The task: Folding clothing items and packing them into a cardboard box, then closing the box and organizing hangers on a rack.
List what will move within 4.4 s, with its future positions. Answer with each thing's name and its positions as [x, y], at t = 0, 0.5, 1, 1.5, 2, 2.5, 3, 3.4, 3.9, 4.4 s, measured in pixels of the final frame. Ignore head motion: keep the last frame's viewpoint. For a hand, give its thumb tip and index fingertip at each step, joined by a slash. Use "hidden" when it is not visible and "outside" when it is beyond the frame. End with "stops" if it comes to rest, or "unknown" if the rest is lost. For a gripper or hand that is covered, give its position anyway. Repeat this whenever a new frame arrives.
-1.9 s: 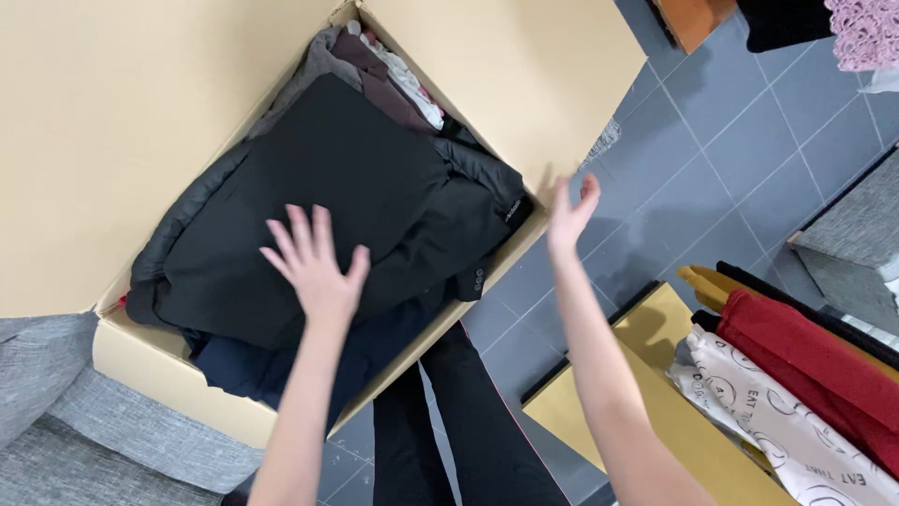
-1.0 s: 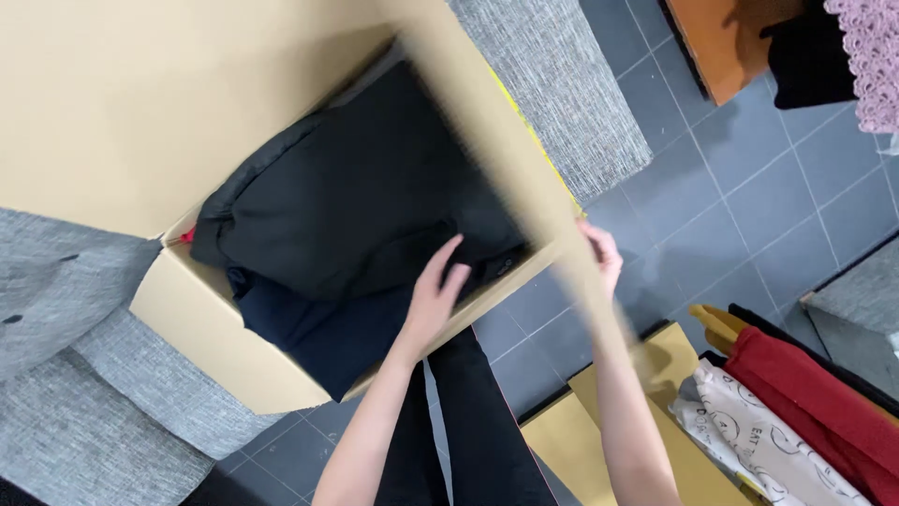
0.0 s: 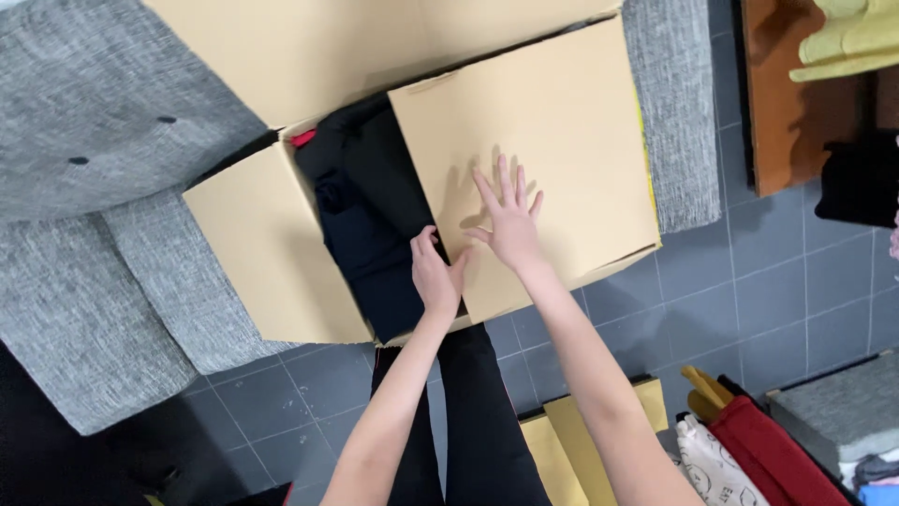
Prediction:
left hand: [470, 253]/[433, 229] [435, 259]/[401, 191] [436, 255]/[402, 191] [313, 304]/[280, 302] [300, 325]/[311, 337] [287, 394]/[294, 388] [382, 399]/[343, 349] [465, 351]/[442, 296] [473, 323]/[467, 265] [479, 310]/[468, 255]
right hand: [467, 233]/[471, 172] [453, 230]/[455, 161] [450, 227]/[454, 159] [453, 226]/[463, 170] [458, 259]/[461, 222] [458, 269]/[458, 222] [466, 270]/[464, 228] [518, 283]/[518, 247] [571, 302]/[592, 278] [478, 254]/[504, 188]

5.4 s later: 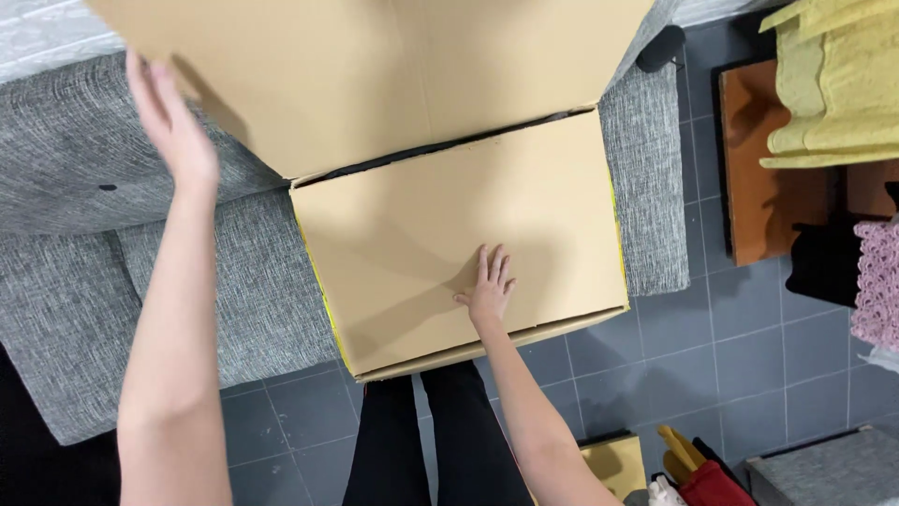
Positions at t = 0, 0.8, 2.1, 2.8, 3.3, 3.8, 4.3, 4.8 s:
cardboard box with yellow tape: [464, 239] [479, 243] [474, 262] [475, 272] [465, 287] [458, 284] [478, 326] [455, 285]
left hand: [156, 67]/[128, 47] [335, 354]/[328, 329] [347, 406]/[385, 358] [346, 401]/[382, 351] [358, 410]/[387, 361] [351, 411]/[385, 365] [325, 404]/[374, 369] [320, 386]/[355, 356]
right hand: [456, 298]/[486, 246] [472, 302]/[482, 280] [439, 405]/[439, 402] [413, 445]/[413, 439] [381, 394]/[365, 386] [407, 410]/[382, 391] [352, 461]/[368, 453] [359, 382]/[395, 363]

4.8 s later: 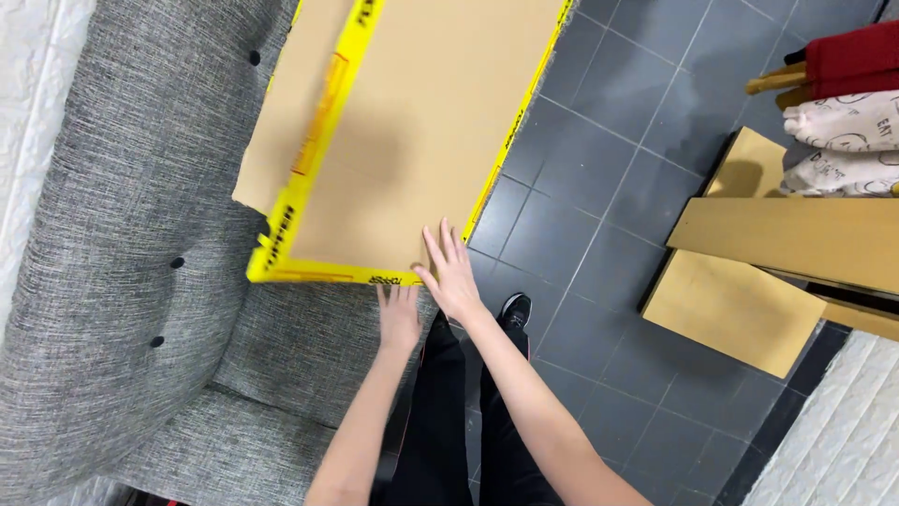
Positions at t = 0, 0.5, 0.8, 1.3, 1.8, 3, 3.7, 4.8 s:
cardboard box with yellow tape: [407, 134] [385, 99] [373, 86] [369, 62] outside [327, 20] [325, 40] [362, 109]
left hand: [418, 323]/[416, 277] [376, 286]/[343, 256] [376, 256]/[339, 220] [382, 256]/[347, 225] [379, 256]/[346, 225] [372, 257]/[344, 222] [369, 267]/[350, 222] [436, 319]/[411, 303]
right hand: [413, 267]/[424, 227] [426, 260]/[406, 220] [429, 262]/[404, 218] [407, 269]/[405, 218] [392, 71]/outside [418, 125]/[381, 68] [428, 155]/[395, 105] [446, 197]/[426, 158]

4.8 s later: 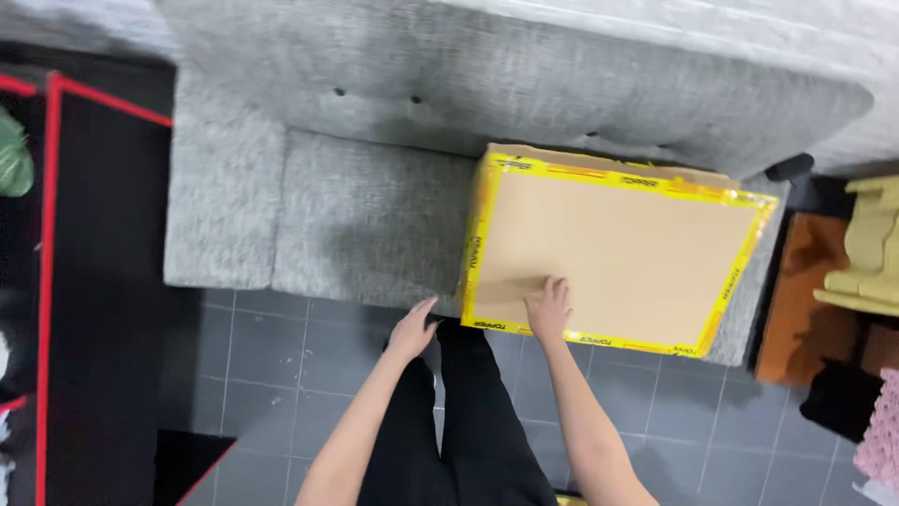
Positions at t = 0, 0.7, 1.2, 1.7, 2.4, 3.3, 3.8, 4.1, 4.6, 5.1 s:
cardboard box with yellow tape: [611, 253] [557, 351] stops
left hand: [434, 323]/[438, 297] outside/[320, 496] outside outside outside outside outside outside outside outside
right hand: [524, 298]/[550, 273] [480, 322]/[495, 305] [424, 362]/[432, 350] [270, 337]/[273, 322] outside outside outside outside outside outside

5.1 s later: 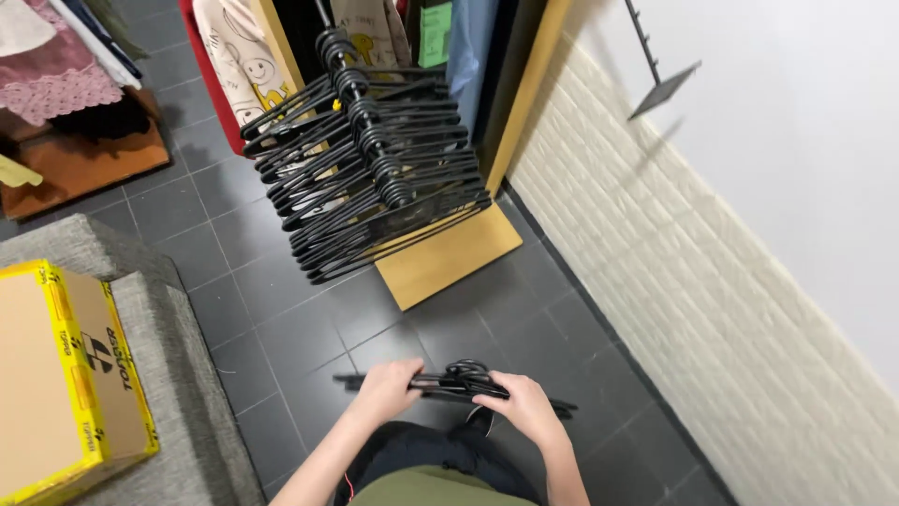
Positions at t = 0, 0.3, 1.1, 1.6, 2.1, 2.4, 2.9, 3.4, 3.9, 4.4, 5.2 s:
small bunch of black hangers: [457, 385] [471, 373] [531, 263] [570, 152] [599, 113] [620, 109] [624, 126] [629, 121] [635, 114] stops
thick bunch of black hangers: hidden hidden hidden hidden hidden hidden hidden hidden hidden [381, 41] [342, 82]
left hand: [416, 387]/[417, 377] [490, 375]/[474, 376] [541, 261]/[528, 271] [573, 157]/[567, 165] [592, 119]/[584, 118] [601, 126]/[595, 124] [592, 156]/[589, 146] [596, 153]/[584, 136] [555, 250]/[545, 244] [485, 274]/[474, 266] [446, 277]/[445, 277]
right hand: [474, 399]/[492, 397] [534, 357]/[535, 319] [616, 235]/[604, 231] [693, 153]/[682, 151] [726, 65]/[724, 58] [700, 56]/[690, 51] [681, 59]/[671, 72] [684, 56]/[681, 54] [609, 129]/[605, 131] [470, 75]/[464, 75] [368, 104]/[344, 91]

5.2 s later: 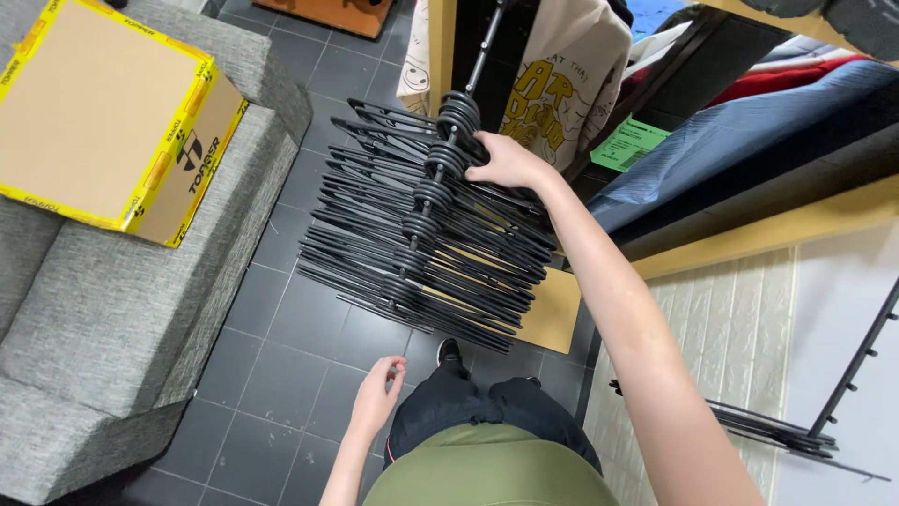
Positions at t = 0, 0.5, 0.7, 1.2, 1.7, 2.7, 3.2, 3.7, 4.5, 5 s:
thick bunch of black hangers: [449, 141] [473, 128] [479, 152] [630, 196] [735, 267] [789, 399] [786, 398] [789, 395] [799, 399] [823, 396]
left hand: [403, 369]/[406, 365] [410, 358]/[413, 354] [415, 364]/[419, 360] [505, 389]/[510, 384] [695, 220]/[753, 202] [686, 353]/[705, 343] [707, 357]/[701, 354] [687, 363]/[698, 350] [687, 360]/[724, 344] [698, 358]/[777, 347]
right hand: [466, 174]/[466, 138] [470, 144]/[475, 116] [469, 162]/[468, 130] [607, 200]/[618, 183] [705, 291]/[714, 278] [871, 440]/[882, 402] [850, 431]/[851, 399] [854, 417]/[847, 409] [847, 395]/[825, 395] [854, 373]/[830, 369]

